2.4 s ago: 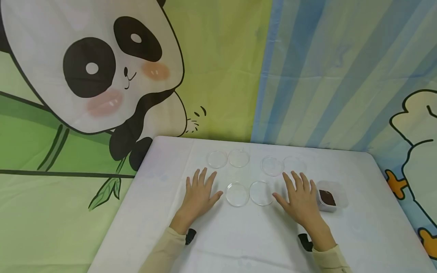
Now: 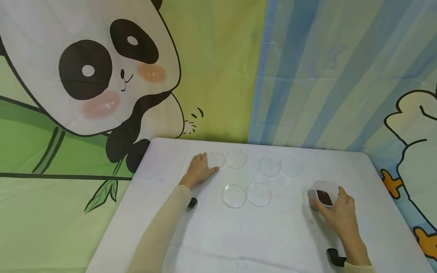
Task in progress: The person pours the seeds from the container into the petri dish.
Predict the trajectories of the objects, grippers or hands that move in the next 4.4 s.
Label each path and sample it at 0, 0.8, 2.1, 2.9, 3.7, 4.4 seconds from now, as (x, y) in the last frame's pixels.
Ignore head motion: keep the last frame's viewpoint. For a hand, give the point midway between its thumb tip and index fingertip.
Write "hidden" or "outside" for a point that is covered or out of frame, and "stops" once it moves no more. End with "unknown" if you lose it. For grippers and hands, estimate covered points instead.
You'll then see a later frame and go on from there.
clear plastic seed container: (325, 195) (303, 179) (239, 154) (233, 152) (230, 149) (230, 148)
right hand: (328, 195) (306, 178) (238, 153) (227, 152) (220, 150) (219, 150)

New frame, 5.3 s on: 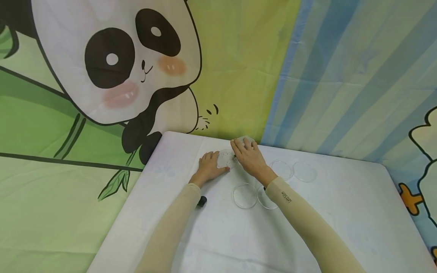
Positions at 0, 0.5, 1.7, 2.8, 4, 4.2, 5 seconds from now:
clear plastic seed container: (244, 147) (244, 147) (243, 147) (242, 151) (256, 152) (262, 153) (305, 169)
right hand: (232, 150) (233, 150) (232, 150) (237, 152) (256, 148) (262, 150) (308, 165)

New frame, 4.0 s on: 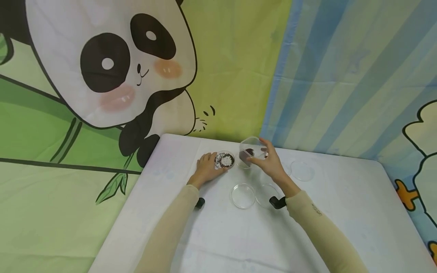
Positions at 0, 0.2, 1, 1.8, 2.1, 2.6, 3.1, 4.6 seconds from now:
clear plastic seed container: (253, 152) (258, 153) (301, 167) (333, 185) (336, 187) stops
right hand: (253, 148) (259, 149) (304, 164) (339, 183) (341, 185) (341, 187) (344, 182) (261, 154)

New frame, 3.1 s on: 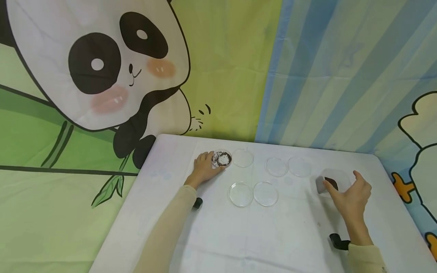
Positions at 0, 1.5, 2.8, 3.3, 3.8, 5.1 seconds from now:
clear petri dish lid: (242, 158) (242, 158) (242, 158) (242, 157) (240, 155) (223, 154)
right hand: (341, 177) (258, 152) (244, 159) (244, 156) (239, 155) (220, 151)

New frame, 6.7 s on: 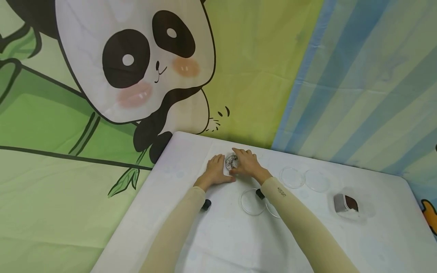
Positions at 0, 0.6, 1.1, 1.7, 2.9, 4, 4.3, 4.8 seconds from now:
left hand: (228, 167) (227, 167) (234, 168) (254, 194) (283, 178) (287, 175) stops
right hand: (229, 160) (231, 160) (248, 163) (274, 193) (345, 199) (360, 207) (359, 206) (353, 198)

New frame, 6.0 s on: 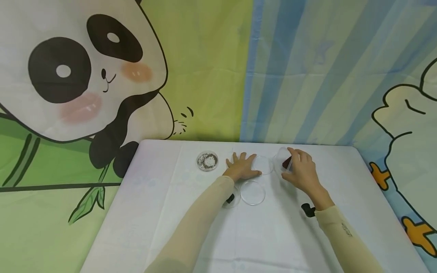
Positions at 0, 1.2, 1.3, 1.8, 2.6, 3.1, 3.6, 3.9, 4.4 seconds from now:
clear plastic seed container: (286, 161) (282, 158) stops
right hand: (286, 162) (279, 160) (278, 160) stops

